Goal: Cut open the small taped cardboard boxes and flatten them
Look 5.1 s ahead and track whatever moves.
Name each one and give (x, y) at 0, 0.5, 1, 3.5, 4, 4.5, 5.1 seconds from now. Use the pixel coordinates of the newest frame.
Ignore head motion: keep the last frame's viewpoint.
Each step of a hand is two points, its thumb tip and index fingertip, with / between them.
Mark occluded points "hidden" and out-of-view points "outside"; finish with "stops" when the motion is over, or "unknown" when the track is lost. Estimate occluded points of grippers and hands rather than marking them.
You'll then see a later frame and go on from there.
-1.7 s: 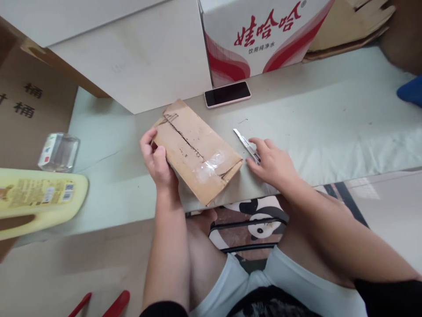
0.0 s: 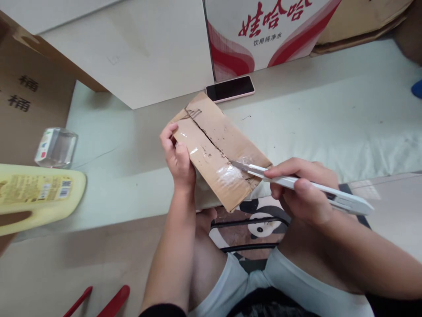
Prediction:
small brown cardboard box: (218, 151) (215, 151) (217, 149) (222, 139) (205, 154) (204, 150) (210, 133)
white utility knife: (303, 186) (304, 183) (309, 185) hidden (257, 152) stops
left hand: (180, 142)/(175, 128) (180, 141)/(176, 127) (192, 173)/(174, 135) (187, 157)/(178, 151) (154, 154)/(169, 154) (133, 151)/(155, 142) (162, 146)/(161, 142)
right hand: (293, 181)/(264, 179) (293, 173)/(266, 182) (319, 197)/(281, 182) (284, 137)/(267, 142) (279, 134)/(268, 131) (265, 145)/(266, 153) (269, 132)/(262, 135)

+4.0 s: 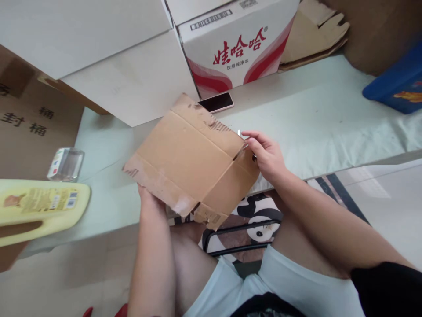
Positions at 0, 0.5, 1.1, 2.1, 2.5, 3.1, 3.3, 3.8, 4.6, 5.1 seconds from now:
small brown cardboard box: (193, 160) (191, 157) (196, 143) (200, 139) (196, 135) (378, 62) (375, 11) (301, 48) stops
small brown cardboard box: hidden (47, 116) (47, 116) (47, 116) (47, 116) (47, 116) (47, 116) (47, 116) (47, 116) outside
left hand: (147, 163)/(160, 163) (129, 161)/(148, 153) (154, 156)/(154, 153) (158, 153)/(161, 149) (165, 154)/(164, 150) (155, 145)/(174, 147) (157, 143)/(174, 146) (150, 143)/(168, 146) (115, 169)/(119, 181) (86, 186)/(92, 193)
right hand: (245, 139)/(240, 137) (235, 149)/(241, 155) (239, 138)/(239, 141) (248, 133)/(243, 134) (232, 153)/(241, 160) (365, 133)/(376, 141) (350, 72)/(353, 80) (267, 124)/(267, 124) (95, 163)/(92, 161) (63, 162)/(59, 160)

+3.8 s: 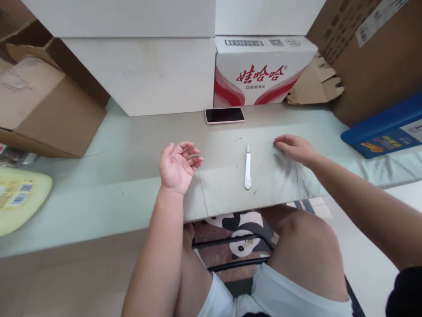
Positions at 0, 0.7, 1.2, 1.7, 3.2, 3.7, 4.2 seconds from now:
small brown cardboard box: (46, 107) (46, 107) (58, 111) (198, 160) (192, 139) (219, 118) (214, 143)
left hand: (172, 140)/(189, 147) (114, 161)/(117, 177) (69, 178)/(77, 188) (39, 181)/(105, 155) (150, 143)/(158, 137) (197, 143)/(213, 165) (186, 141)/(177, 134)
right hand: (275, 145)/(274, 145) (86, 149)/(79, 146) (35, 140)/(28, 135) (227, 187)/(218, 183) (248, 168)/(239, 164) (250, 179)/(252, 150) (247, 180)/(241, 167)

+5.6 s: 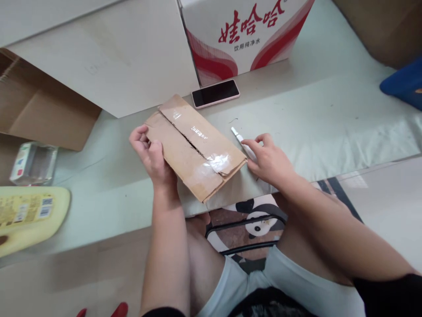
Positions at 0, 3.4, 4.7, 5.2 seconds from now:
white utility knife: (243, 144) (336, 179) (242, 145) (242, 145)
small brown cardboard box: (194, 148) (202, 150) hidden (195, 167)
right hand: (249, 159)/(241, 145) (314, 168)/(293, 166) (250, 150)/(241, 155) (251, 170)/(237, 137)

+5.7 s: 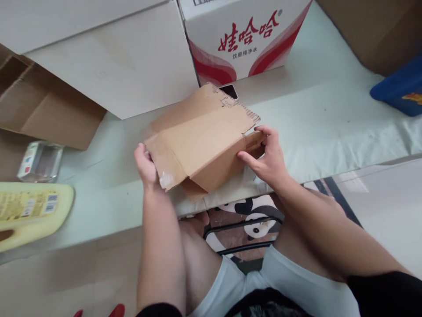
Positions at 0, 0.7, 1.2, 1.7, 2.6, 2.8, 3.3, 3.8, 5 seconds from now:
small brown cardboard box: (201, 139) (209, 137) (210, 147) (199, 143) (368, 106) (392, 40) (314, 22) stops
small brown cardboard box: (51, 104) (51, 104) (51, 104) (51, 104) (51, 104) (51, 104) (51, 104) (51, 104) (217, 152)
right hand: (238, 152)/(252, 130) (261, 136)/(252, 151) (265, 139)/(251, 142) (274, 130)/(263, 135) (371, 145)/(385, 154) (378, 87)/(393, 88) (252, 136)/(253, 132) (113, 153)/(110, 148) (205, 163)/(234, 117)

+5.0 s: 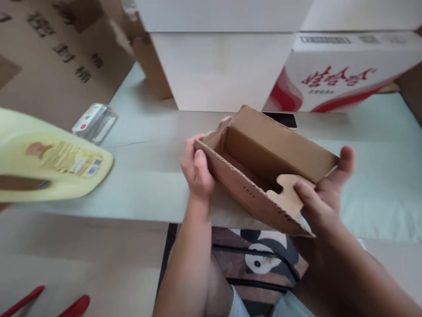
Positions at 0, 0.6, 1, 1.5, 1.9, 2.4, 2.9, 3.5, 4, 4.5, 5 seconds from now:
white utility knife: (295, 178) (295, 178) (295, 178) (295, 178) (295, 178) (295, 178) (295, 178) (307, 166) (336, 166) outside outside
small brown cardboard box: (264, 169) (248, 163) (257, 173) (273, 185) (272, 193) (252, 185) (255, 164) (260, 172) (263, 171) stops
left hand: (197, 145)/(205, 141) (248, 148)/(240, 134) (328, 218)/(300, 201) (308, 202)/(294, 174) (301, 198)/(292, 181) (257, 182)/(256, 174) (278, 210)/(273, 215) (343, 224)/(341, 203) (351, 223)/(349, 209) (351, 231)/(341, 219) (349, 231)/(336, 217)
right hand: (292, 181)/(339, 147) (332, 177)/(328, 163) (366, 195)/(360, 188) (388, 218)/(383, 204) outside/(402, 219) (395, 198)/(365, 187) (392, 252)/(380, 211) (317, 187)/(306, 181) (350, 182)/(338, 168) outside outside

